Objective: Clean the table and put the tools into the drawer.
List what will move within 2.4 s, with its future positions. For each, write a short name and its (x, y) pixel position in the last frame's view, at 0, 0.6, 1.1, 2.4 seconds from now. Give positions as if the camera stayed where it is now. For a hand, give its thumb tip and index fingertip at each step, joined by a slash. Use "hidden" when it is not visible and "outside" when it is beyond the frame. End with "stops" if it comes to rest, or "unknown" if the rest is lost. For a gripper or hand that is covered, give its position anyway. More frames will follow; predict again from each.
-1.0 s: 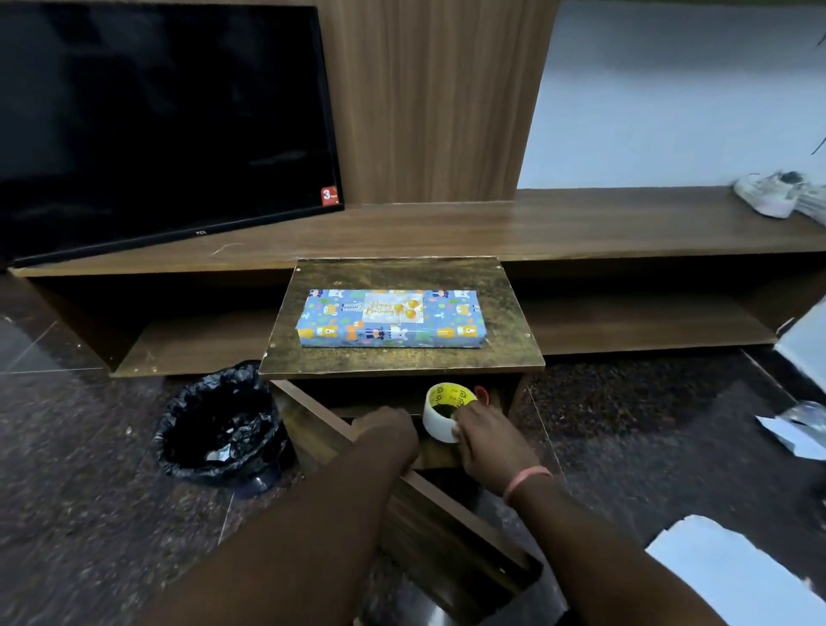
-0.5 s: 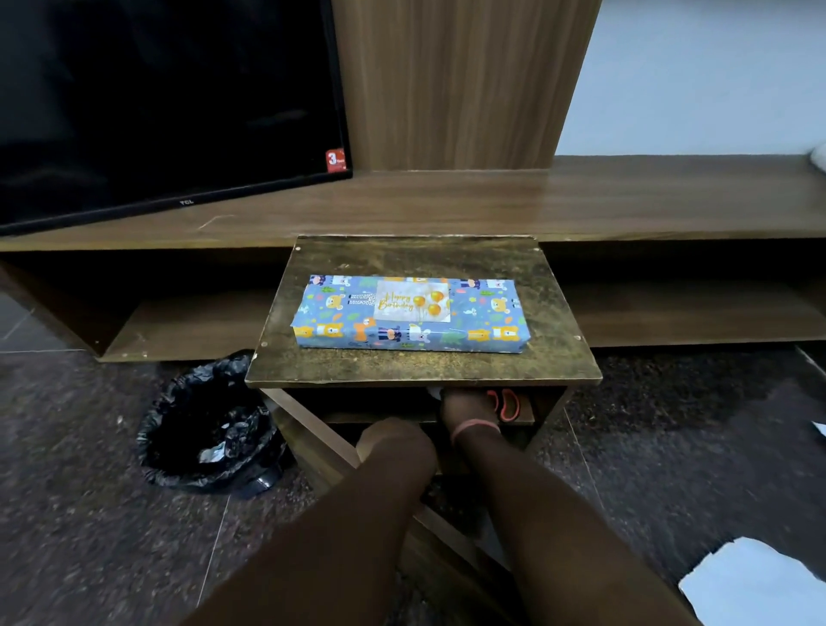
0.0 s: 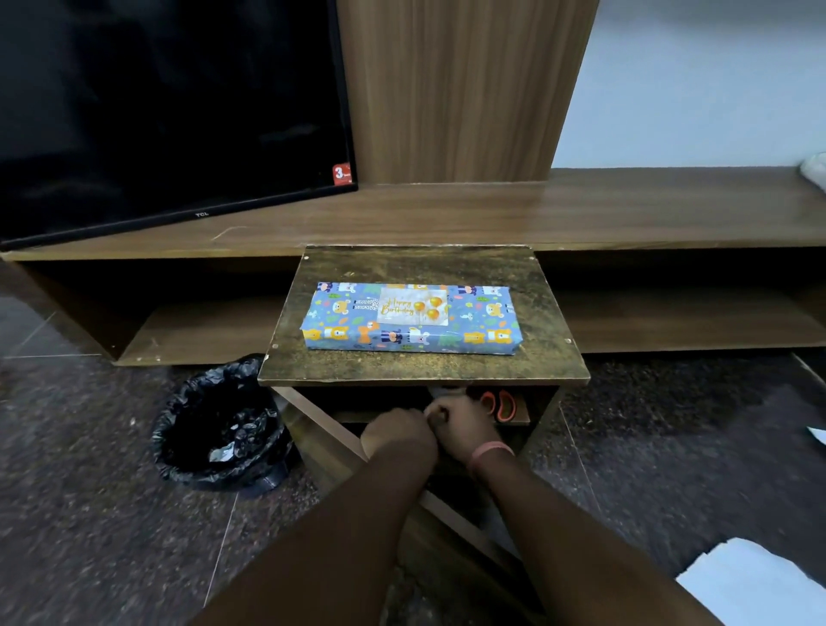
dark wooden cabinet door: (416, 532) (423, 530) (423, 447) (423, 407)
blue wrapped birthday gift box: (410, 318) (410, 318) (410, 318) (429, 288)
left hand: (411, 426)/(403, 424) (424, 478)/(439, 444) (447, 447)/(450, 392) (346, 301)/(343, 300)
right hand: (437, 418)/(427, 425) (457, 482)/(461, 503) (474, 475)/(476, 457) (517, 278)/(521, 285)

